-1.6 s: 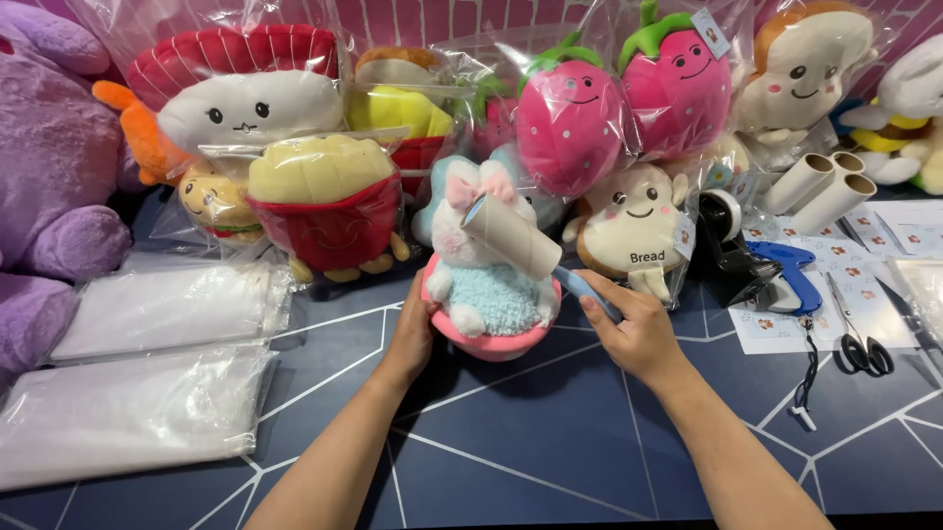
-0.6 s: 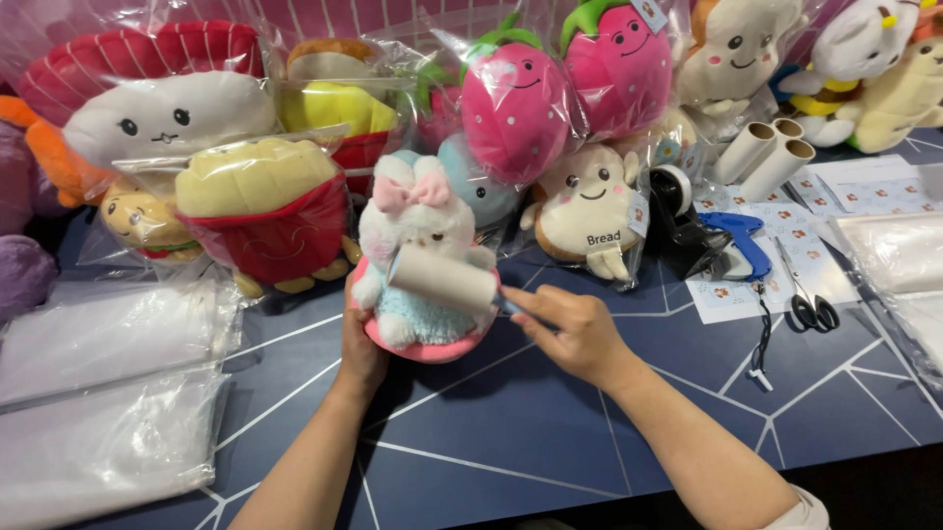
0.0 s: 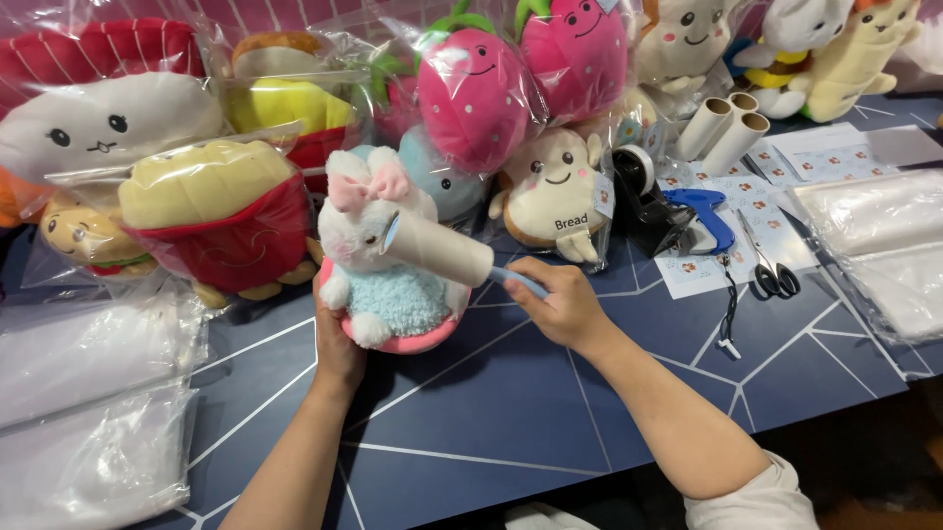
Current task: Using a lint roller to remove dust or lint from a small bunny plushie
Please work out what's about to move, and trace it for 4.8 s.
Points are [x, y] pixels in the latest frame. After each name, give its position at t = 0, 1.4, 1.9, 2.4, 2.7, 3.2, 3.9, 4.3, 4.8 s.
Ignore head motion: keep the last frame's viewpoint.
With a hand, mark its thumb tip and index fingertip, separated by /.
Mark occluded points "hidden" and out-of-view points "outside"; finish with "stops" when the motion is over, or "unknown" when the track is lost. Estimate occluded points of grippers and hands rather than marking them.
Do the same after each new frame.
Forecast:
white bunny plushie in pink pot: [387, 262] [394, 250] [399, 259] [406, 262] [410, 257] [414, 253] [414, 251] [417, 259] [393, 259]
lint roller with blue handle: [445, 253] [415, 297] [448, 237] [456, 231] [425, 258] [423, 255] [400, 286] [434, 236] [484, 233]
left hand: [341, 297]/[350, 256] [348, 299]/[342, 247] [355, 301]/[350, 249] [349, 287]/[355, 248] [364, 298]/[355, 249] [375, 303]/[351, 252] [384, 303]/[358, 258] [397, 309]/[360, 257] [335, 292]/[341, 252]
right hand: [504, 283]/[500, 281] [485, 316]/[464, 300] [504, 283]/[496, 260] [510, 281]/[500, 257] [488, 301]/[476, 276] [486, 299]/[476, 274] [472, 324]/[454, 302] [499, 296]/[486, 267] [535, 286]/[523, 272]

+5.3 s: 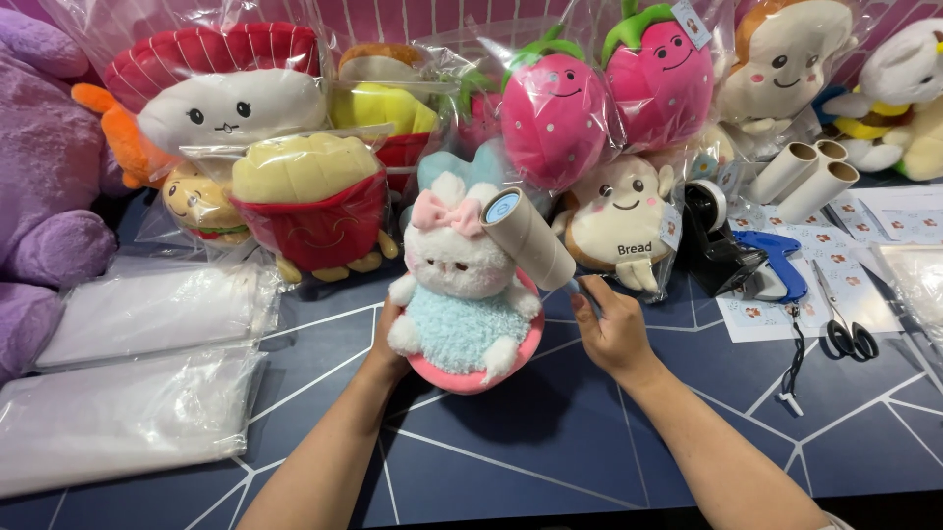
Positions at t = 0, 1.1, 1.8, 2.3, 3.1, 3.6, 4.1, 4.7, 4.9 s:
white bunny plushie in pink pot: [466, 291] [453, 281] [467, 293] [464, 297] [463, 307] [466, 320] [474, 315] [473, 308] [468, 304]
lint roller with blue handle: [533, 243] [579, 245] [518, 266] [482, 353] [573, 210] [527, 241] [543, 277] [620, 226] [523, 259]
left hand: [446, 317]/[429, 278] [422, 296]/[427, 279] [423, 302]/[434, 296] [416, 289]/[434, 266] [404, 311]/[421, 277] [412, 317]/[428, 284] [418, 322]/[435, 278] [411, 316]/[427, 275] [407, 315]/[423, 273]
right hand: [575, 292]/[573, 296] [612, 281]/[592, 293] [565, 298]/[566, 318] [537, 343]/[563, 353] [610, 265]/[605, 273] [575, 283]/[583, 279] [601, 303]/[604, 297] [647, 287]/[654, 274] [582, 304]/[575, 291]

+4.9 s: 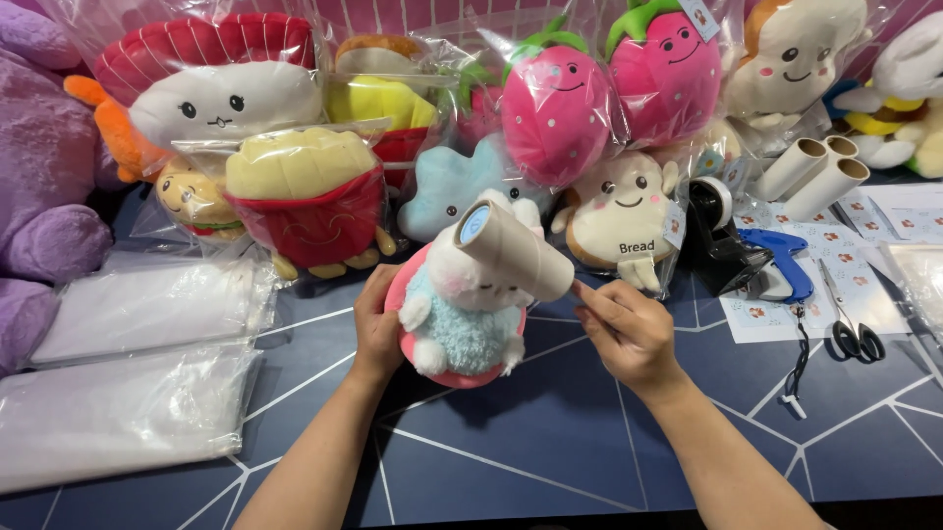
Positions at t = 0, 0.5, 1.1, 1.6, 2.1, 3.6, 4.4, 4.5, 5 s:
white bunny plushie in pink pot: [464, 302] [461, 291] [451, 279] [451, 271] [464, 286] [438, 263] [444, 270] [442, 275] [451, 278]
lint roller with blue handle: [520, 256] [530, 216] [514, 235] [474, 289] [538, 237] [456, 300] [447, 351] [493, 291] [461, 318]
left hand: [401, 312]/[418, 269] [394, 308]/[411, 270] [399, 295]/[420, 256] [388, 287]/[407, 266] [402, 294]/[426, 260] [381, 286]/[405, 258] [391, 283]/[419, 270] stops
right hand: [580, 303]/[573, 289] [572, 282]/[569, 256] [559, 296]/[556, 274] [533, 325]/[528, 307] [584, 292]/[584, 275] [521, 333]/[509, 312] [522, 354]/[507, 339] [546, 323]/[542, 301] [526, 341]/[513, 319]

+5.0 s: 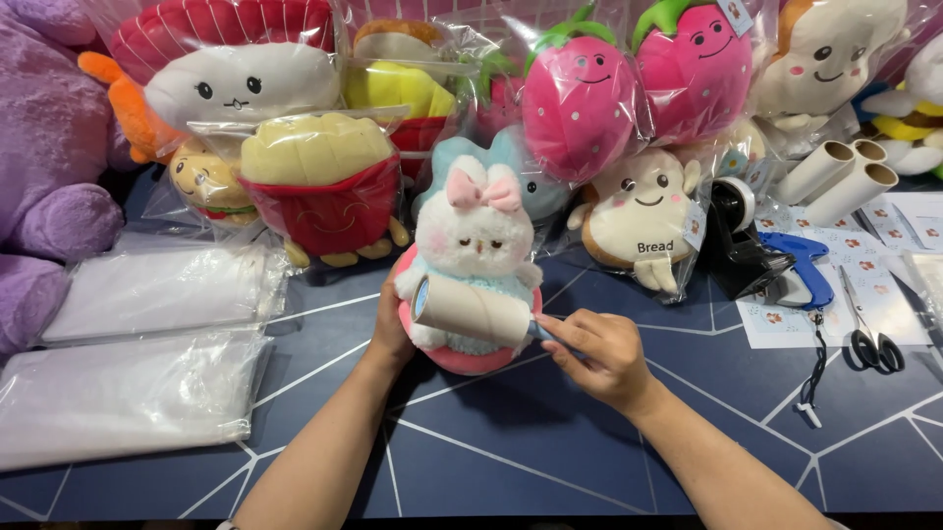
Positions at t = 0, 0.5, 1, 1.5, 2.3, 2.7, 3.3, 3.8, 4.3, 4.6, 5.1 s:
white bunny plushie in pink pot: [470, 271] [477, 287] [475, 296] [469, 282] [473, 270] [481, 273] [487, 268] [487, 270] [494, 258] [501, 259] [503, 261]
lint roller with blue handle: [480, 312] [576, 215] [559, 216] [546, 228] [511, 254] [547, 216] [522, 232] [594, 190] [514, 233] [516, 261] [522, 235]
left hand: [407, 275]/[434, 251] [415, 282]/[446, 254] [409, 278]/[436, 280] [421, 286]/[430, 287] [408, 270]/[430, 287] [411, 276]/[436, 291] [427, 269]/[444, 244] [426, 270]/[444, 243] [437, 268]/[453, 239] [449, 276]/[463, 241] [465, 295]/[455, 240]
right hand: [546, 338]/[533, 315] [613, 283]/[613, 263] [596, 282]/[596, 262] [575, 286]/[572, 267] [564, 310]/[558, 278] [574, 283]/[572, 256] [565, 299]/[560, 275] [622, 269]/[623, 245] [564, 303]/[557, 281] [569, 324]/[569, 304] [566, 315]/[567, 289]

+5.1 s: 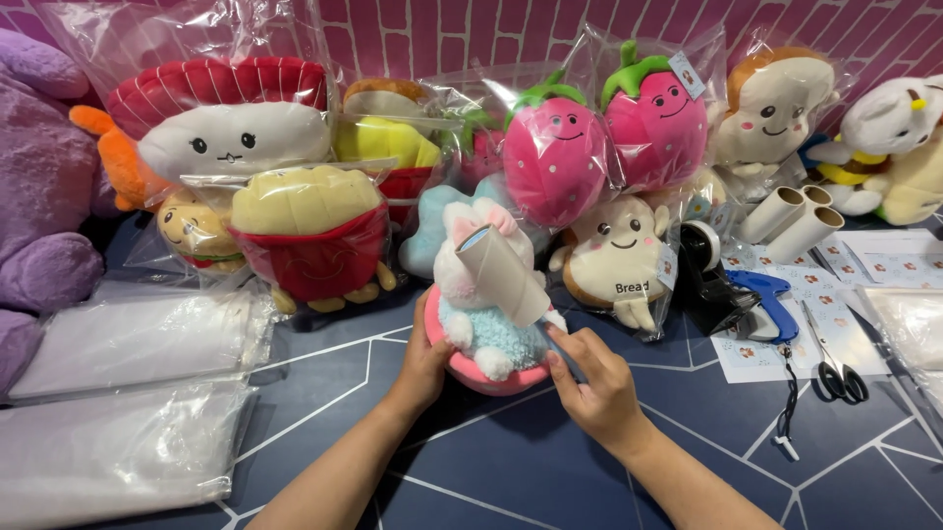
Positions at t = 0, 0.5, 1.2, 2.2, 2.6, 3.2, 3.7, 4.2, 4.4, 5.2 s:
white bunny plushie in pink pot: [489, 303] [483, 296] [486, 293] [459, 285] [457, 288] [467, 297] [469, 297] [461, 304] [461, 302] [440, 288]
lint roller with blue handle: [507, 280] [536, 260] [470, 313] [533, 266] [478, 323] [465, 375] [483, 334] [509, 349] [509, 324] [558, 281]
left hand: [453, 338]/[442, 284] [447, 321]/[439, 281] [454, 328]/[444, 286] [414, 290]/[441, 282] [415, 284]/[448, 288] [410, 290]/[438, 287] [412, 302]/[438, 293] [407, 298]/[435, 293] [408, 296]/[437, 291] [397, 296]/[422, 283]
right hand: [551, 356]/[551, 330] [572, 330]/[566, 306] [529, 368]/[518, 347] [578, 334]/[571, 312] [543, 372]/[528, 355] [546, 398]/[523, 377] [555, 365]/[537, 348] [577, 356]/[562, 366] [566, 337]/[565, 354] [592, 308]/[585, 353]

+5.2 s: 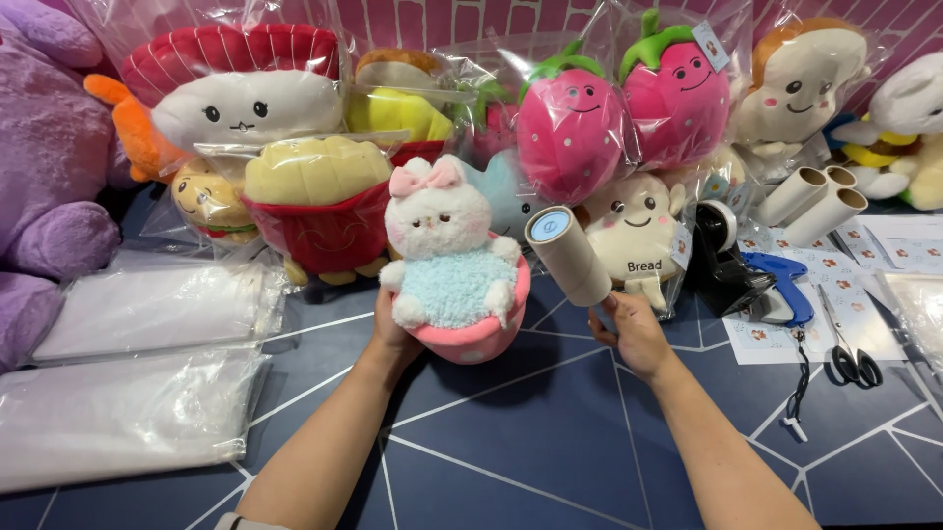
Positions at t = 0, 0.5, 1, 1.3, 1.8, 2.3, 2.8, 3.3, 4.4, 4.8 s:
white bunny plushie in pink pot: [452, 265] [451, 258] [459, 266] [457, 267] [444, 283] [446, 292] [455, 313] [468, 275] [475, 249] [484, 250]
lint roller with blue handle: [570, 261] [506, 312] [506, 356] [534, 273] [533, 281] [594, 264] [541, 279] [532, 276] [579, 223] [536, 248]
left hand: [409, 271]/[434, 260] [440, 271]/[435, 246] [442, 259]/[438, 229] [407, 297]/[403, 267] [384, 341]/[383, 306] [381, 346]/[383, 306] [433, 274]/[434, 228] [435, 286]/[440, 233] [489, 326]/[405, 244] [506, 339]/[434, 242]
right hand: [604, 288]/[596, 333] [551, 325]/[572, 351] [554, 347]/[574, 366] [577, 303]/[587, 337] [576, 303]/[598, 334] [619, 287]/[604, 330] [570, 308]/[552, 329] [572, 308]/[571, 328] [605, 291]/[600, 287] [581, 307]/[580, 292]

